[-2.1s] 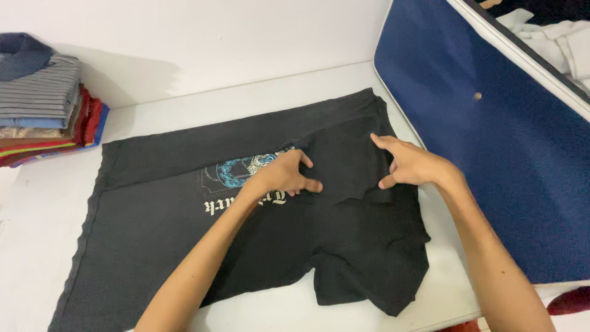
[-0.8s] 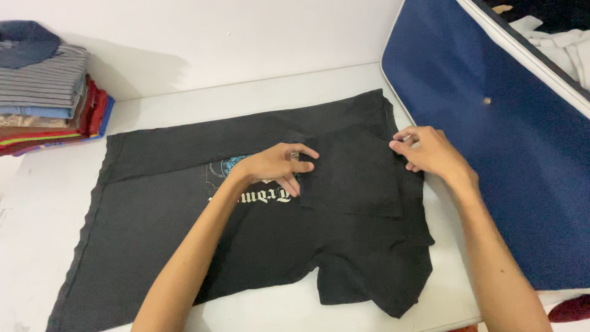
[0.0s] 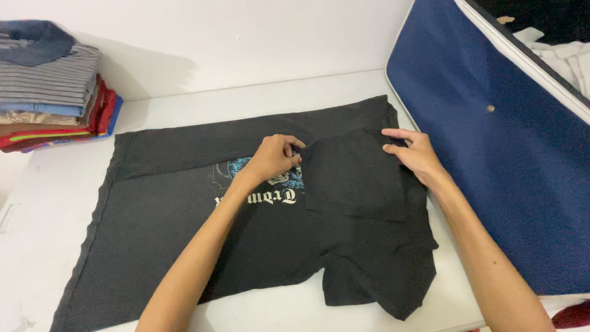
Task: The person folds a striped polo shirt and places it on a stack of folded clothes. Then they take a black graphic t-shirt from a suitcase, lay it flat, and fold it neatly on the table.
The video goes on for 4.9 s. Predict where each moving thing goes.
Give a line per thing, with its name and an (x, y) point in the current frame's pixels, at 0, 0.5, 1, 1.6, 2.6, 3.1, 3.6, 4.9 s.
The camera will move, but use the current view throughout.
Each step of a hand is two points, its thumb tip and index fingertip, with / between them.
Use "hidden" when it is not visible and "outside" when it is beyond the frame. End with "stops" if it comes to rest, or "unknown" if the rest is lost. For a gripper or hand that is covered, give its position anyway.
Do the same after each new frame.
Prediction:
left hand: (299, 159)/(303, 146) (278, 147)/(266, 123) (279, 153)/(265, 126) (169, 177)/(174, 157) (139, 158)/(136, 147) (149, 160)/(133, 145) (147, 162)/(133, 143) (172, 145)/(152, 129)
right hand: (386, 146)/(384, 132) (398, 142)/(398, 131) (327, 128)/(330, 111) (324, 156)/(321, 148) (380, 122)/(386, 122) (384, 114)/(392, 109) (383, 135)/(375, 119) (358, 122)/(370, 106)

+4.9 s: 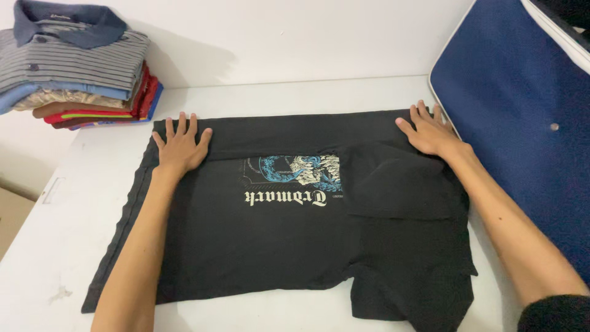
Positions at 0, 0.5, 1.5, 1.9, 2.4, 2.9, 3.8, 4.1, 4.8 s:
black graphic t-shirt: (290, 201) (296, 189) (288, 163) (281, 166) stops
left hand: (209, 132)/(192, 115) (225, 128)/(200, 106) (276, 113)/(274, 104) (341, 127)/(317, 130) (335, 128)/(327, 121) (348, 154)/(352, 137) (332, 157)/(335, 151) (334, 152)/(332, 151) (357, 155)/(341, 123)
right hand: (400, 122)/(414, 107) (392, 122)/(396, 103) (410, 92)/(416, 83) (412, 124)/(426, 136) (416, 117)/(427, 116) (408, 140)/(406, 122) (417, 151)/(412, 136) (401, 128)/(400, 109) (398, 132)/(405, 108)

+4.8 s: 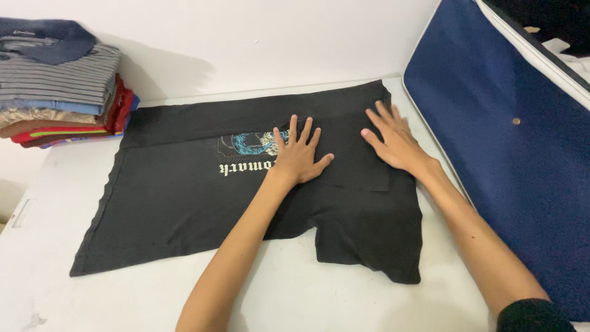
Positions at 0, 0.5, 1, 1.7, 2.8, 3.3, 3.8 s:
left hand: (331, 158)/(315, 129) (329, 161)/(316, 133) (325, 155)/(314, 128) (328, 154)/(302, 126) (307, 187)/(317, 171) (303, 177)/(310, 170) (301, 161)/(306, 159)
right hand: (366, 134)/(372, 113) (359, 147)/(360, 130) (366, 138)/(374, 120) (367, 140)/(373, 121) (354, 179)/(350, 173) (337, 183)/(341, 173) (349, 194)/(341, 173)

